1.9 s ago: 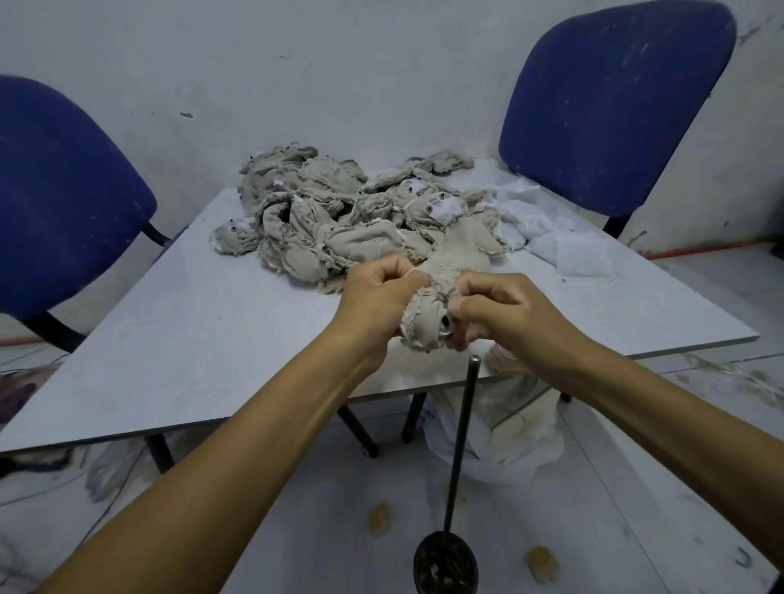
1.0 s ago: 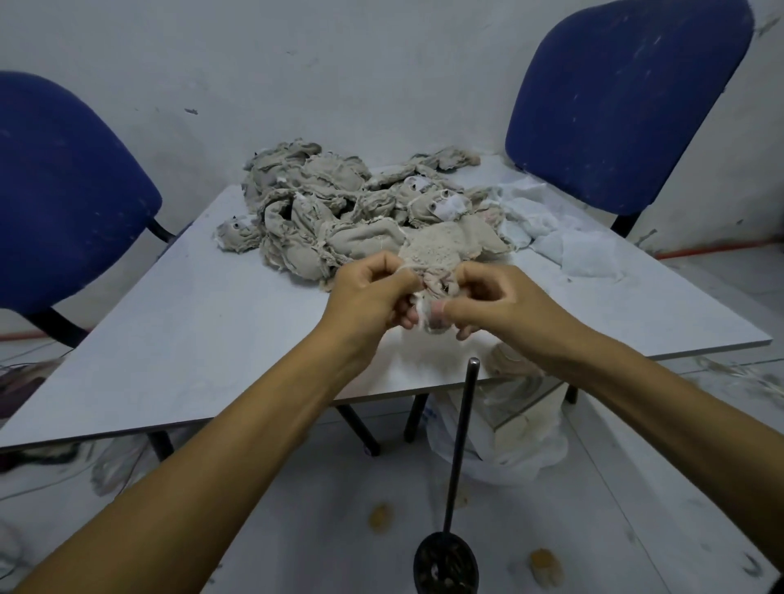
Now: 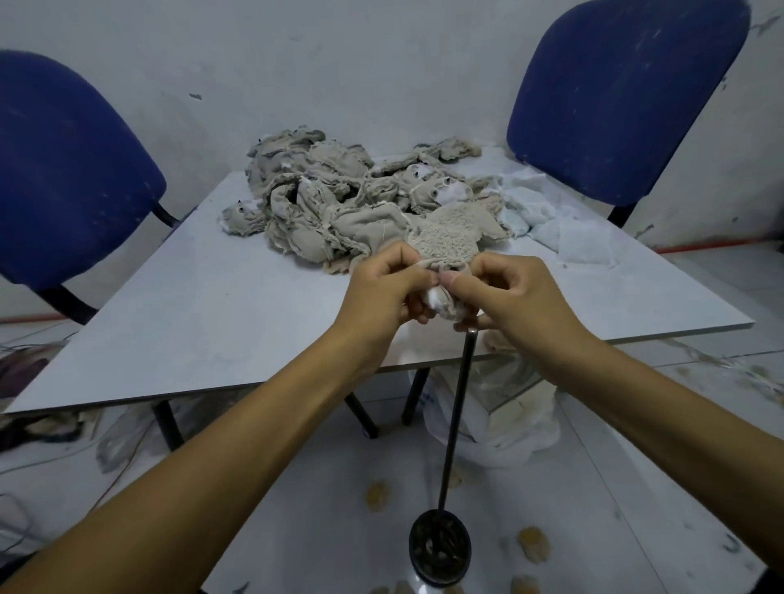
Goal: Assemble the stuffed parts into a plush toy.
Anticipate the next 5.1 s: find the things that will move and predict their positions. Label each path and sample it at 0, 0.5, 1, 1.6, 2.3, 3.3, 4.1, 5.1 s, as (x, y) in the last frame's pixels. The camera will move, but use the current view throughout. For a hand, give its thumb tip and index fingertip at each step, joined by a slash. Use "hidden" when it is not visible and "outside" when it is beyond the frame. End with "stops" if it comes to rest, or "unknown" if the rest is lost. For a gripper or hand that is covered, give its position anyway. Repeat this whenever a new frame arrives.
grey plush elephant with pink hat: (445, 255) (427, 235) (416, 263) (396, 260) (409, 277) (410, 282) (409, 293) (439, 284)
left hand: (433, 280)/(421, 283) (419, 277)/(408, 275) (467, 298)/(454, 304) (399, 296)/(398, 293) (410, 306)/(412, 311) (386, 297)/(400, 278) (373, 300)/(383, 290) (454, 273)/(458, 264)
right hand: (445, 276)/(464, 303) (429, 284)/(434, 303) (469, 284)/(475, 294) (458, 272)/(455, 251) (467, 276)/(459, 264) (454, 262)/(448, 255) (475, 268)/(476, 263) (446, 231)/(438, 243)

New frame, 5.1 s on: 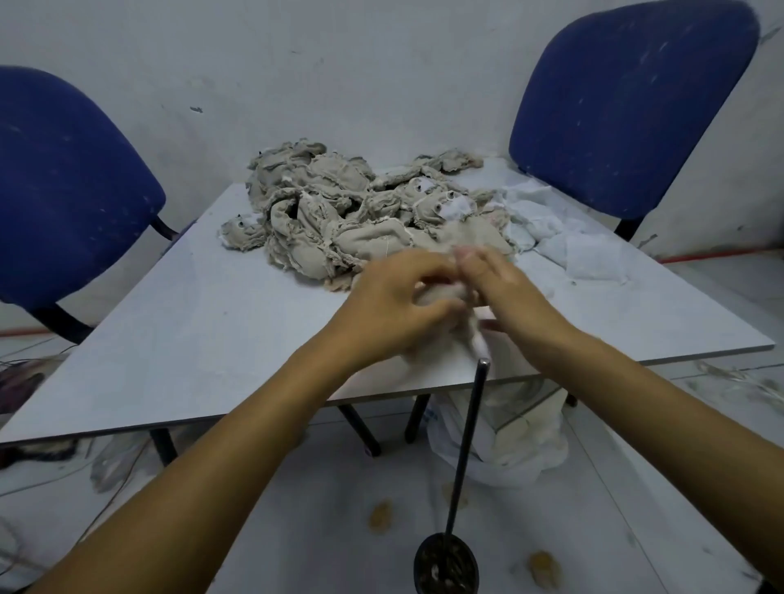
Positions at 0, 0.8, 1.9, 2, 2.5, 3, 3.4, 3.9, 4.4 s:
grey plush elephant with pink hat: (447, 306) (451, 274) (502, 339) (488, 355) (488, 388) (494, 386) (491, 413) (481, 425) (482, 412)
left hand: (463, 296)/(466, 286) (438, 283)/(451, 256) (460, 371)/(439, 389) (462, 409)/(436, 408) (482, 395)/(461, 333) (466, 371)/(461, 353) (466, 416)/(457, 410) (471, 415)/(432, 415) (486, 437)/(470, 403)
right hand: (454, 252)/(445, 262) (460, 287)/(468, 291) (485, 375)/(491, 372) (471, 400)/(477, 394) (497, 391)/(492, 349) (483, 398)/(495, 332) (473, 410)/(518, 396) (470, 420)/(504, 426) (458, 412)/(470, 392)

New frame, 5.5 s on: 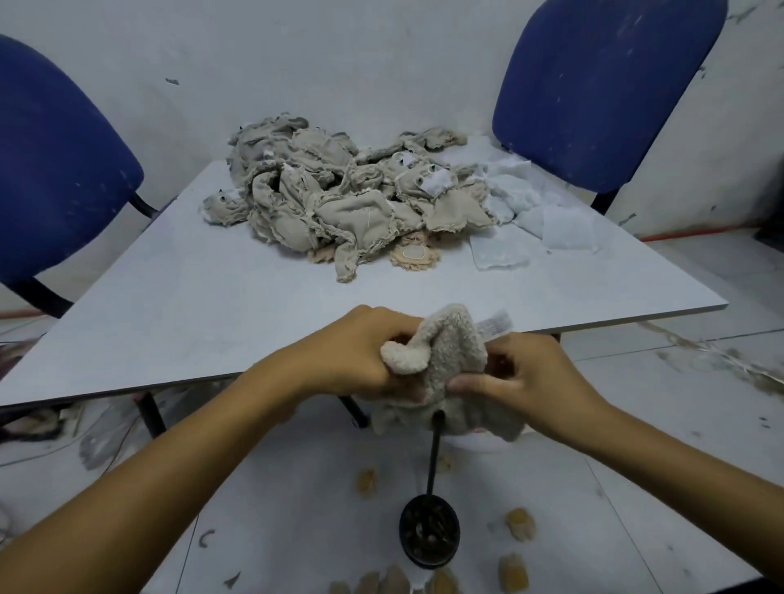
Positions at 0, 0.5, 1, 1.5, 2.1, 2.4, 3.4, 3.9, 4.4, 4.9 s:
grey plush elephant with pink hat: (447, 367) (444, 353) (441, 344) (440, 326) (442, 303) (449, 302) (422, 315) (413, 312) (409, 309) (407, 306)
white filling pouch: (499, 249) (499, 249) (499, 249) (499, 249) (483, 250) (480, 260) (454, 280) (426, 281) stops
left hand: (423, 393)/(427, 370) (413, 370)/(422, 340) (440, 345)/(424, 329) (430, 303)/(428, 294) (422, 289)/(422, 288) (442, 291)/(431, 283) (428, 274)/(428, 265) (411, 269)/(419, 259) stops
right hand: (446, 389)/(450, 377) (466, 351)/(462, 323) (465, 336)/(464, 320) (476, 310)/(463, 285) (496, 265)/(483, 242) (483, 264)/(488, 249) (452, 293)/(447, 262) (427, 286)/(422, 278) (422, 283)/(420, 268) (429, 288)/(425, 268)

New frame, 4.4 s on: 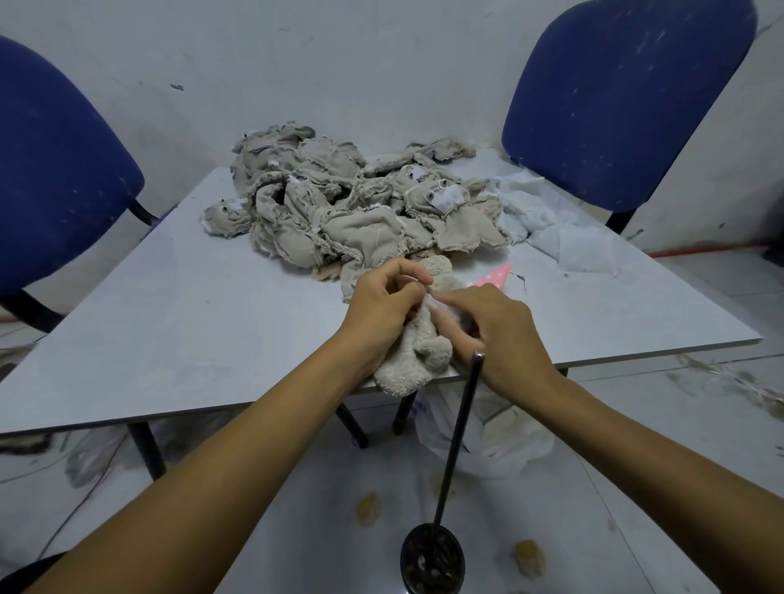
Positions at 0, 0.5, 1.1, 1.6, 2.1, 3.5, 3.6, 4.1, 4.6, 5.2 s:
grey plush elephant with pink hat: (420, 337) (418, 333) (419, 332) (420, 331) (421, 331) (437, 321) (430, 318) (454, 277) (467, 261) (436, 544)
left hand: (418, 292)/(429, 282) (420, 294)/(431, 285) (414, 292)/(426, 283) (413, 291)/(423, 282) (411, 293)/(423, 281) (421, 285)/(408, 251) (420, 271)/(409, 251) (426, 217)/(418, 211) (424, 205)/(418, 198) (394, 312)/(401, 318)
right hand: (434, 310)/(432, 292) (442, 315)/(438, 294) (460, 327)/(432, 302) (467, 324)/(436, 291) (445, 321)/(428, 301) (461, 314)/(476, 259) (453, 305)/(461, 241) (508, 222)/(515, 180) (521, 209)/(542, 122) (431, 308)/(421, 269)

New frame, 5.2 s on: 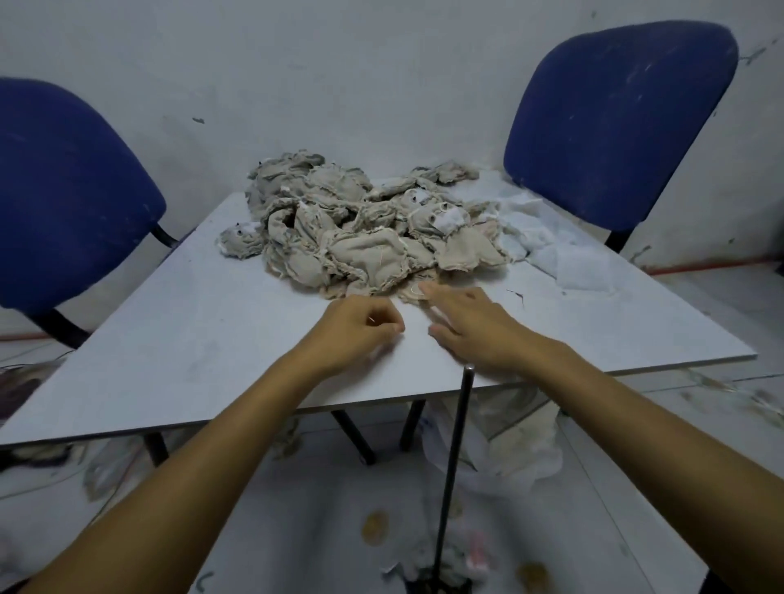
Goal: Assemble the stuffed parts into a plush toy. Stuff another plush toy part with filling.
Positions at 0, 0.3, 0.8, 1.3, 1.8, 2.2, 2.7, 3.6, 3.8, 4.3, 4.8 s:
small round tan fabric part: (416, 289) (421, 327) (430, 328) (448, 322) (444, 300) (438, 317) (435, 321) hidden hidden hidden hidden
small round tan fabric part: hidden (426, 277) (426, 277) (426, 277) (426, 277) (426, 277) (426, 277) (430, 276) (429, 285) (423, 310) (425, 304)
left hand: (396, 329)/(403, 334) (414, 321)/(410, 293) (424, 324)/(423, 324) (429, 312)/(419, 335) (437, 317)/(430, 319) (419, 315)/(405, 321) (434, 303)/(432, 300) (415, 298)/(429, 297) (400, 297)/(413, 296) (410, 320)/(419, 290) (408, 299)/(421, 287)
right hand: (433, 325)/(423, 288) (431, 332)/(424, 309) (428, 339)/(421, 323) (437, 347)/(424, 331) (446, 321)/(456, 311) (433, 323)/(438, 321) (438, 318)/(450, 312) (415, 277)/(452, 285) (430, 290)/(431, 289) (423, 323)/(417, 285) (429, 326)/(414, 274)

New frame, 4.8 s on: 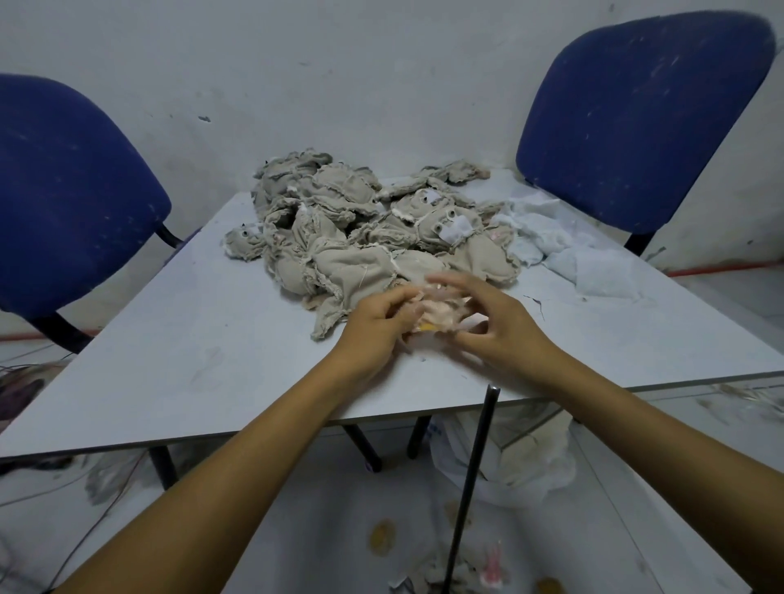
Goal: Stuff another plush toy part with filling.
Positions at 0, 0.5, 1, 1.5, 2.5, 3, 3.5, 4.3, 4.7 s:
small round tan fabric part: (439, 311) (431, 309) (443, 317) (443, 311) (442, 292) (432, 289) (433, 289) (420, 504) hidden
left hand: (420, 305)/(434, 293) (427, 316)/(422, 295) (432, 321)/(432, 315) (429, 299)/(415, 336) (434, 290)/(427, 295) (417, 304)/(411, 302) (420, 303)/(414, 306) (425, 318)/(426, 307) (421, 314)/(419, 316)
right hand: (442, 335)/(427, 281) (432, 327)/(438, 279) (435, 343)/(434, 305) (443, 342)/(435, 298) (438, 280)/(445, 295) (427, 298)/(432, 293) (432, 295)/(442, 301) (459, 305)/(446, 305) (442, 314)/(432, 306)

